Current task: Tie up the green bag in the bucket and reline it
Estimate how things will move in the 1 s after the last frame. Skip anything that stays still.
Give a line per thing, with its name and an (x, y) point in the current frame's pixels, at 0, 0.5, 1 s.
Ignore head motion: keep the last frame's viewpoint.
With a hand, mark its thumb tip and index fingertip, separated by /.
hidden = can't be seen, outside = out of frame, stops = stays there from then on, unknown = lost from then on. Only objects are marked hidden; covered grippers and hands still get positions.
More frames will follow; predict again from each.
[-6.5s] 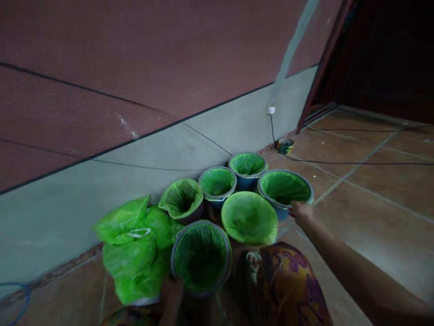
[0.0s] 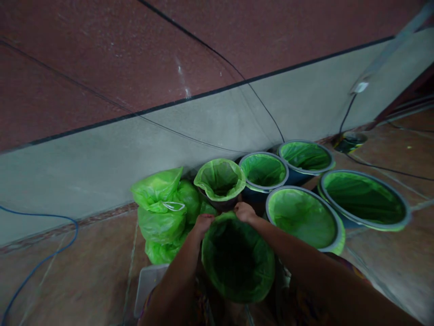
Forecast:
left hand: (217, 219)/(216, 220) (219, 217)/(219, 214) (218, 217)/(216, 210)
right hand: (236, 212)/(234, 214) (221, 214)/(219, 212) (219, 215)/(218, 217)

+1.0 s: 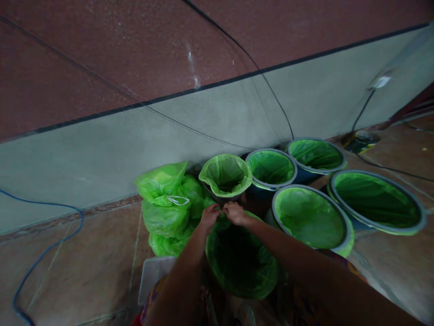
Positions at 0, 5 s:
left hand: (223, 213)/(220, 205) (235, 287)/(237, 282)
right hand: (224, 211)/(223, 213) (272, 257)/(258, 253)

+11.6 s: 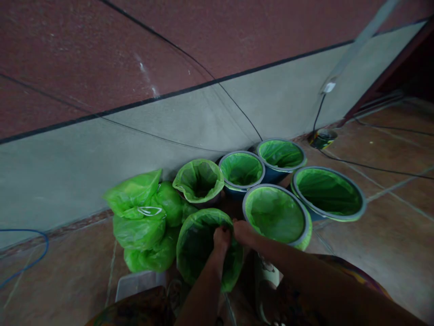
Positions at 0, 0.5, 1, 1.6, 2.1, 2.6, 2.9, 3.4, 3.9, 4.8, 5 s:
dark bucket lined with a green bag: (209, 251) (209, 251) (210, 252) (210, 252) (211, 253) (215, 254) (215, 254) (217, 249) (218, 250) (217, 248) (212, 252)
right hand: (236, 231)/(235, 227) (226, 216)/(227, 217) (228, 221)/(227, 221) (224, 216)/(223, 217) (225, 217)/(224, 219) (210, 211)/(210, 213) (213, 215)/(213, 216) (228, 216)/(228, 215) (221, 211)/(219, 213) (233, 219)/(232, 221) (233, 236)/(233, 234)

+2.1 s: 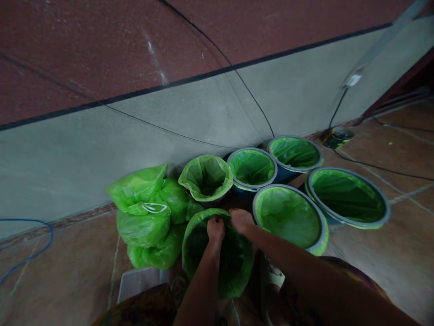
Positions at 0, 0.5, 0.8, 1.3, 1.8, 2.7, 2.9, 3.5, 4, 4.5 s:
left hand: (221, 220)/(225, 223) (207, 211)/(206, 207) (207, 217)/(209, 214) (210, 219)/(202, 205) (207, 215)/(208, 214) (194, 221)/(186, 214) (192, 218)/(189, 212) (198, 220)/(198, 214) (195, 224)/(194, 221) (184, 221)/(187, 220)
right hand: (234, 217)/(232, 218) (218, 209)/(218, 212) (221, 214)/(220, 215) (237, 216)/(236, 214) (229, 210)/(226, 212) (241, 219)/(240, 220) (242, 237)/(241, 234) (213, 212)/(211, 214) (218, 214)/(217, 215) (236, 227)/(237, 227)

